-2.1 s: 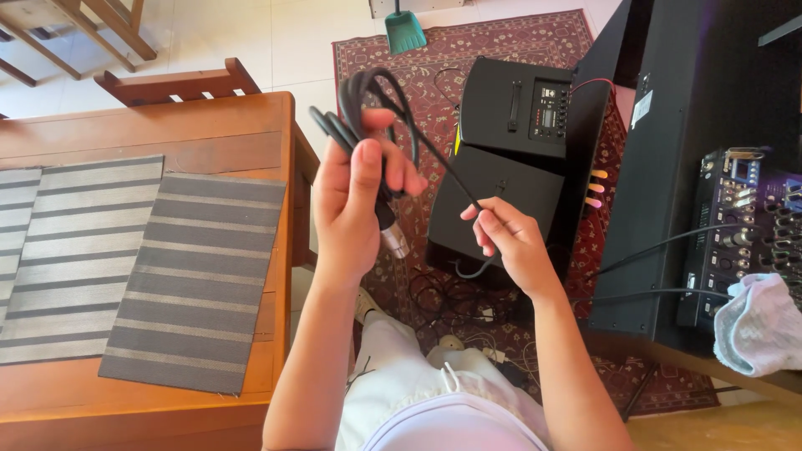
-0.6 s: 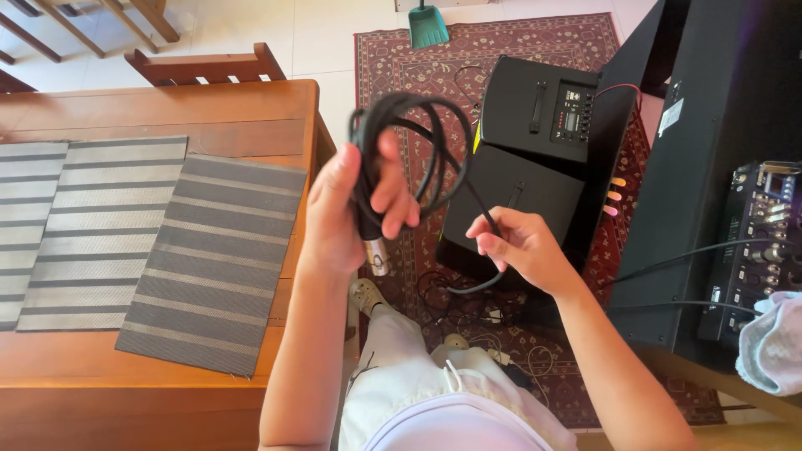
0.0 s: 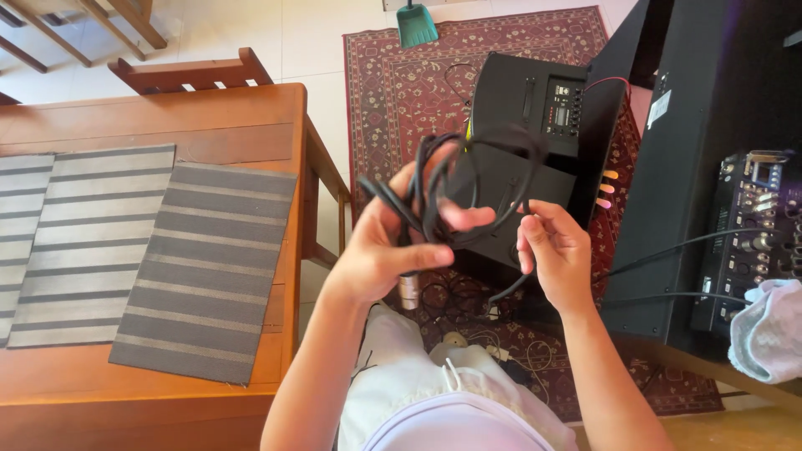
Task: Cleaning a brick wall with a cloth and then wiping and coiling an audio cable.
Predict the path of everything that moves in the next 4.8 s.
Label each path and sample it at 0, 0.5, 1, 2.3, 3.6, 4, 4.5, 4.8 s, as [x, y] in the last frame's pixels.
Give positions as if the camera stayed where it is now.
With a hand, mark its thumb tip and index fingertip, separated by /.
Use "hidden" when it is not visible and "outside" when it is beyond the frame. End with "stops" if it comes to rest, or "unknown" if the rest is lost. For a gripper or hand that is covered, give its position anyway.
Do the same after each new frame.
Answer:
black XLR audio cable: [451, 194] [460, 213] [461, 232] [490, 262] [427, 231] [328, 172] [469, 265] [492, 304]
left hand: [449, 262]/[447, 150] [465, 213]/[454, 225] [423, 190]/[510, 219] [455, 225]/[494, 256] [395, 210]/[424, 218] [296, 166]/[319, 156] [475, 266]/[490, 286] [455, 281]/[487, 321]
right hand: [527, 221]/[516, 210] [530, 218]/[503, 213] [513, 204]/[457, 205] [541, 223]/[494, 245] [505, 213]/[503, 212] [482, 254]/[489, 251] [492, 265]/[513, 238] [523, 288]/[522, 258]

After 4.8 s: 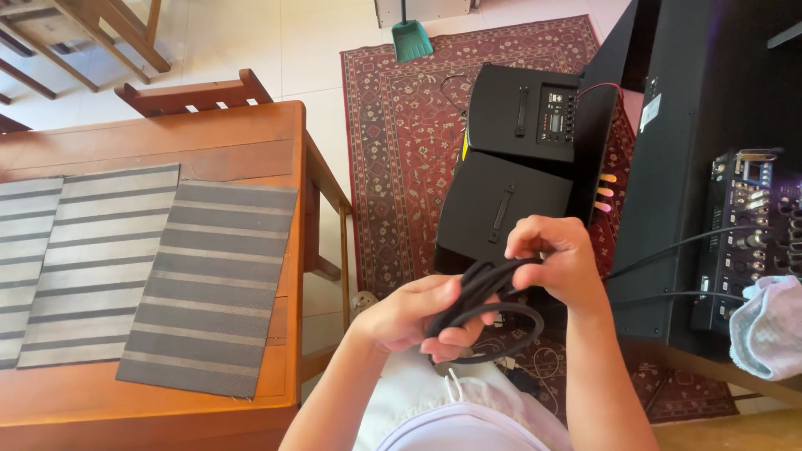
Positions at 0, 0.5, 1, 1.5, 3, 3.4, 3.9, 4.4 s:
black XLR audio cable: [489, 301] [347, 194] [381, 171] [493, 306] [465, 262] [491, 312] [326, 172] [433, 232]
left hand: [450, 279]/[484, 317] [260, 204]/[298, 225] [417, 174]/[418, 175] [487, 287]/[488, 326] [487, 264]/[476, 290] [457, 300]/[469, 327] [309, 204]/[305, 154] [475, 271]/[462, 224]
right hand: [519, 284]/[517, 255] [485, 247]/[488, 254] [468, 266]/[480, 254] [504, 295]/[531, 261] [475, 288]/[502, 288] [510, 245]/[509, 257] [485, 243]/[496, 241] [474, 288]/[498, 272]

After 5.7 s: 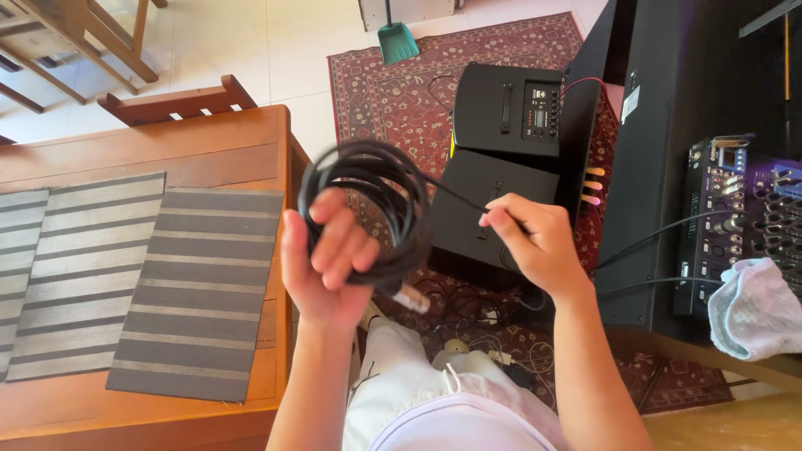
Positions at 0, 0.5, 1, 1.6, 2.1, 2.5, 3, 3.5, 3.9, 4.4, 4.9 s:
black XLR audio cable: [366, 210] [322, 203] [427, 250] [474, 310] [447, 265] [449, 277] [453, 262] [437, 229] [402, 208] [402, 190] [425, 208]
left hand: [286, 212]/[317, 218] [331, 202]/[327, 185] [453, 267]/[451, 280] [438, 328]/[424, 347] [430, 250]/[441, 254] [431, 269]/[444, 276] [422, 216]/[418, 250] [378, 186]/[389, 225] [329, 175]/[352, 208] [338, 185]/[369, 188] [362, 187]/[376, 215]
right hand: [491, 211]/[490, 221] [455, 265]/[459, 248] [470, 281]/[479, 261] [580, 298]/[452, 261] [477, 262]/[451, 242] [453, 260]/[456, 254] [517, 213]/[461, 197] [473, 253]/[471, 248] [443, 255]/[426, 242] [467, 254]/[476, 238] [502, 239]/[489, 219]

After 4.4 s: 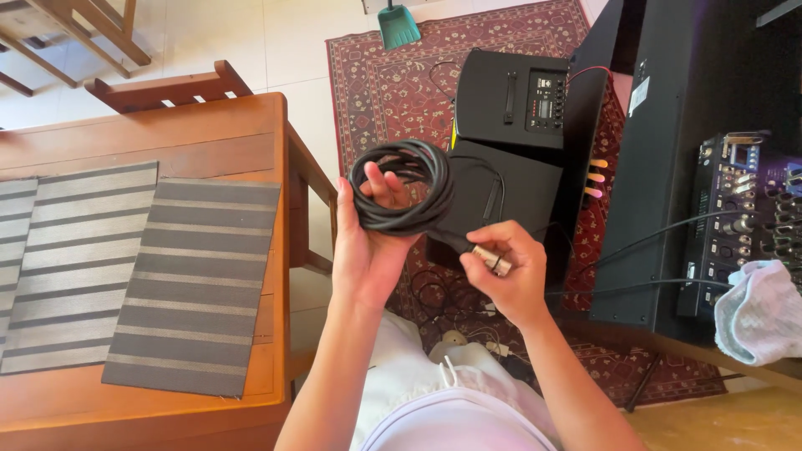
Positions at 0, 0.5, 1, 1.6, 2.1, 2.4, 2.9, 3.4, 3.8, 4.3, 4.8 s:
black XLR audio cable: [403, 188] [428, 208] [456, 241] [455, 240] [450, 246] [415, 212] [427, 203] [414, 201] [425, 206] [415, 218] [460, 307]
left hand: [337, 183]/[369, 186] [362, 185]/[377, 215] [431, 238]/[432, 241] [434, 232]/[439, 231] [423, 228]/[425, 240] [388, 208]/[396, 232] [406, 195]/[410, 197] [392, 198]/[401, 199] [383, 200]/[402, 209] [401, 203]/[405, 205] [447, 291]/[445, 286]
right hand: [470, 253]/[479, 238] [507, 241]/[493, 220] [479, 232]/[471, 222] [500, 204]/[454, 215] [519, 199]/[464, 207] [509, 194]/[484, 196] [451, 255]/[472, 233] [470, 229]/[498, 203] [490, 213]/[499, 182] [478, 222]/[471, 223] [468, 232]/[426, 229]

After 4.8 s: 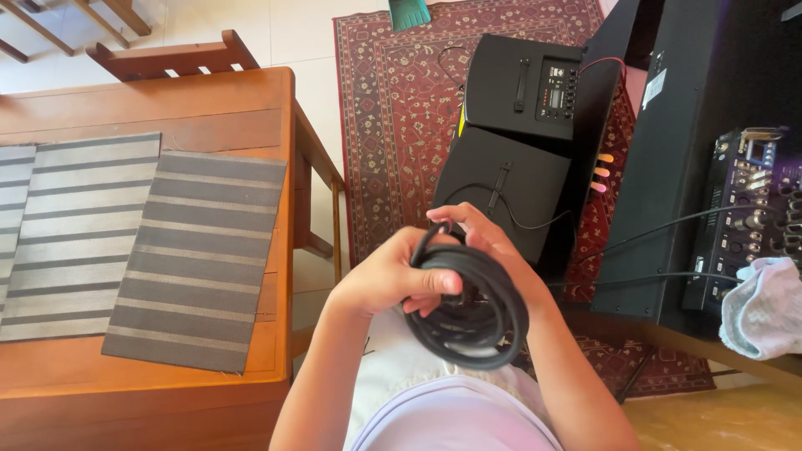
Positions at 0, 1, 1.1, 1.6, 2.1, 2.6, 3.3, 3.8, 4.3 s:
black XLR audio cable: [466, 301] [370, 154] [375, 156] [478, 268] [471, 271] [475, 268] [433, 248] [304, 190] [377, 206]
left hand: [455, 284]/[452, 279] [370, 159]/[362, 152] [382, 168]/[361, 161] [473, 248]/[479, 252] [473, 310]/[490, 243] [490, 313]/[493, 265] [425, 263]/[428, 279] [312, 207]/[326, 222] [389, 209]/[396, 208]
right hand: [477, 225]/[434, 220] [496, 227]/[498, 228] [493, 234]/[498, 235] [460, 273]/[502, 229] [485, 254]/[471, 232] [493, 267]/[482, 249] [523, 226]/[456, 225] [478, 238]/[473, 250] [464, 311]/[494, 316]

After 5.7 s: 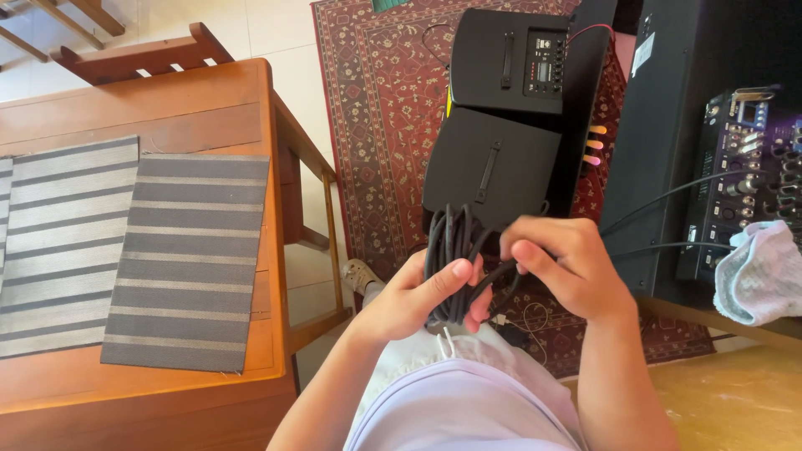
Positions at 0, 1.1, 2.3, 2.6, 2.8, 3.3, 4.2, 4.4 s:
black XLR audio cable: [457, 263] [453, 266] [439, 262] [435, 256] [432, 260] [464, 281] [382, 201] [412, 223]
left hand: [462, 262]/[471, 284] [467, 318]/[453, 291] [425, 242]/[444, 255] [417, 241]/[429, 252] [396, 239]/[408, 261] [456, 277]/[466, 289] [441, 213]/[420, 207] [462, 245]/[438, 239]
right hand: [512, 257]/[513, 268] [496, 221]/[478, 226] [483, 220]/[474, 206] [467, 247]/[470, 205] [486, 243]/[479, 219] [495, 213]/[492, 205] [431, 275]/[438, 260] [435, 284]/[467, 259]

